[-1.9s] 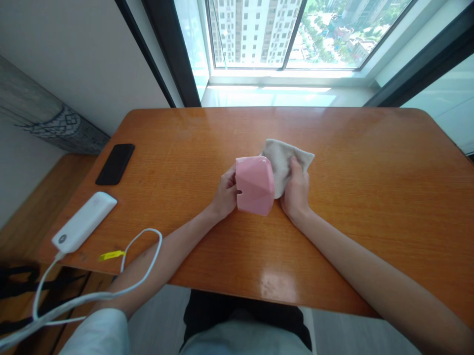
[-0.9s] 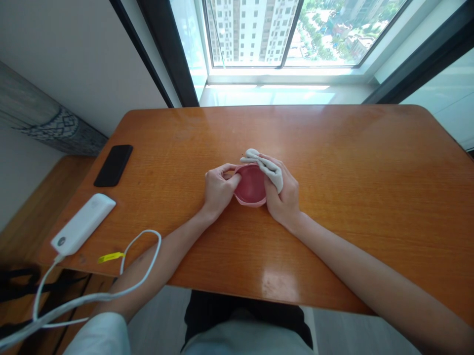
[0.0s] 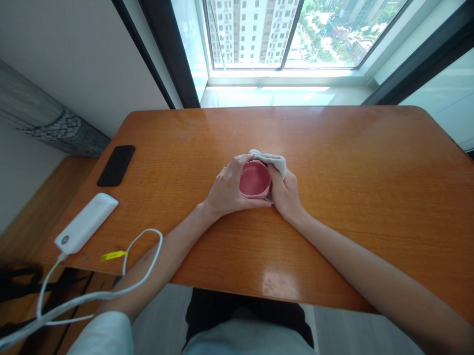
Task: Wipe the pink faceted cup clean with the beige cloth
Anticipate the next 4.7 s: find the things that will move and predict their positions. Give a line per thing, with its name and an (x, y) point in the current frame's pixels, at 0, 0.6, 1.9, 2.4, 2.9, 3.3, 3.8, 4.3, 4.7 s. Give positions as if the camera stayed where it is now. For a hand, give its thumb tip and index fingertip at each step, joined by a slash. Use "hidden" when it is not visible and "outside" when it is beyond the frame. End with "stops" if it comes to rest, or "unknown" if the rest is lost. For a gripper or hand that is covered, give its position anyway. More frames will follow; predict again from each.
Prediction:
pink faceted cup: (254, 180) (256, 181) (257, 181) (263, 158) (262, 152) stops
beige cloth: (273, 163) hidden (308, 148) (316, 144) (258, 202) (257, 206) stops
left hand: (270, 200)/(256, 156) (268, 200)/(254, 154) (266, 204)/(255, 150) (274, 175)/(261, 132) (255, 166)/(254, 127) (233, 151)/(234, 137) stops

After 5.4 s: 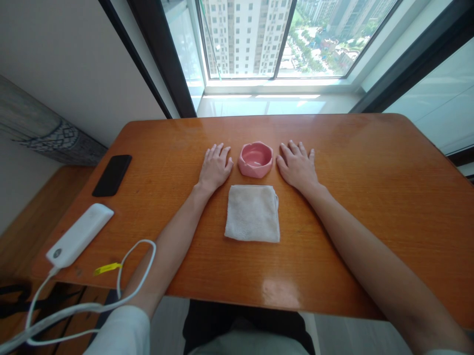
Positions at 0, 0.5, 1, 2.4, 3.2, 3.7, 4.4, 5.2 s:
pink faceted cup: (256, 160) (256, 160) (256, 160) (328, 136) (367, 139) stops
beige cloth: (253, 213) (253, 213) (253, 213) (253, 213) (253, 213) (253, 213) (278, 185) (350, 162)
right hand: (279, 156)/(280, 145) (278, 156)/(280, 145) (278, 156)/(280, 145) (317, 144)/(325, 138) (350, 146)/(364, 137) (279, 161)/(279, 142) (256, 177)/(256, 158) (363, 151)/(361, 142)

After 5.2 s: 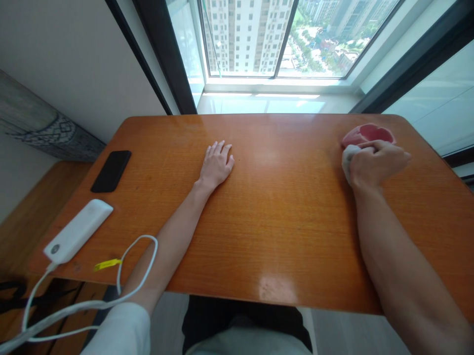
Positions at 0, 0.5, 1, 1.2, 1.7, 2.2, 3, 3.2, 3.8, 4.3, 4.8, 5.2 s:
beige cloth: (351, 161) (393, 176) stops
right hand: (363, 150)/(361, 142) (381, 158)/(383, 152) (389, 139)/(402, 117) (309, 145)/(304, 132) (259, 174)/(255, 156) stops

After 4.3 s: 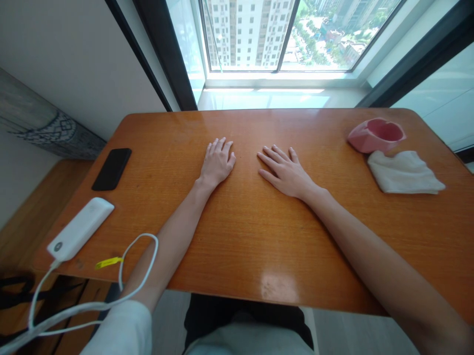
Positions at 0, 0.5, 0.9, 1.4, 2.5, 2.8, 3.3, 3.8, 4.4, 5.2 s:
pink faceted cup: (376, 135) (376, 135) (376, 135) (375, 136) (356, 137) (333, 138) (279, 155) (244, 191) stops

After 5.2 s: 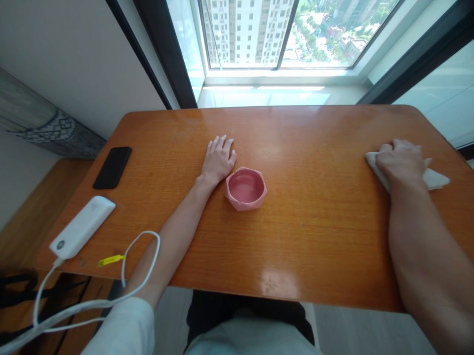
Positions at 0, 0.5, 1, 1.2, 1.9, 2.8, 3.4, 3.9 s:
beige cloth: (407, 171) (405, 171) (403, 170) (392, 168) (302, 177) (294, 184) stops
right hand: (384, 146)/(380, 141) (381, 141)/(383, 142) (376, 140)/(380, 142) (361, 139)/(363, 139) (271, 170)/(265, 152) (304, 147)/(297, 133) (326, 144)/(330, 135) (326, 144)/(328, 135)

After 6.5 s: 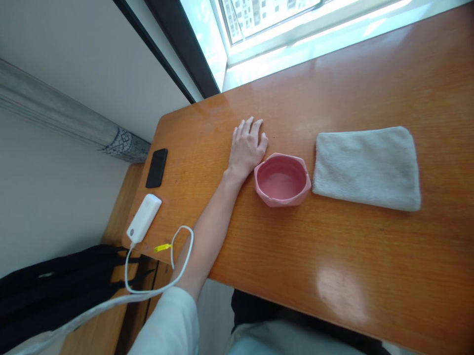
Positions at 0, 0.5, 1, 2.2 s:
beige cloth: (367, 168) (367, 168) (367, 168) (276, 178)
left hand: (264, 136)/(262, 122) (264, 135)/(263, 121) (258, 131)/(265, 122) (279, 205)/(268, 147)

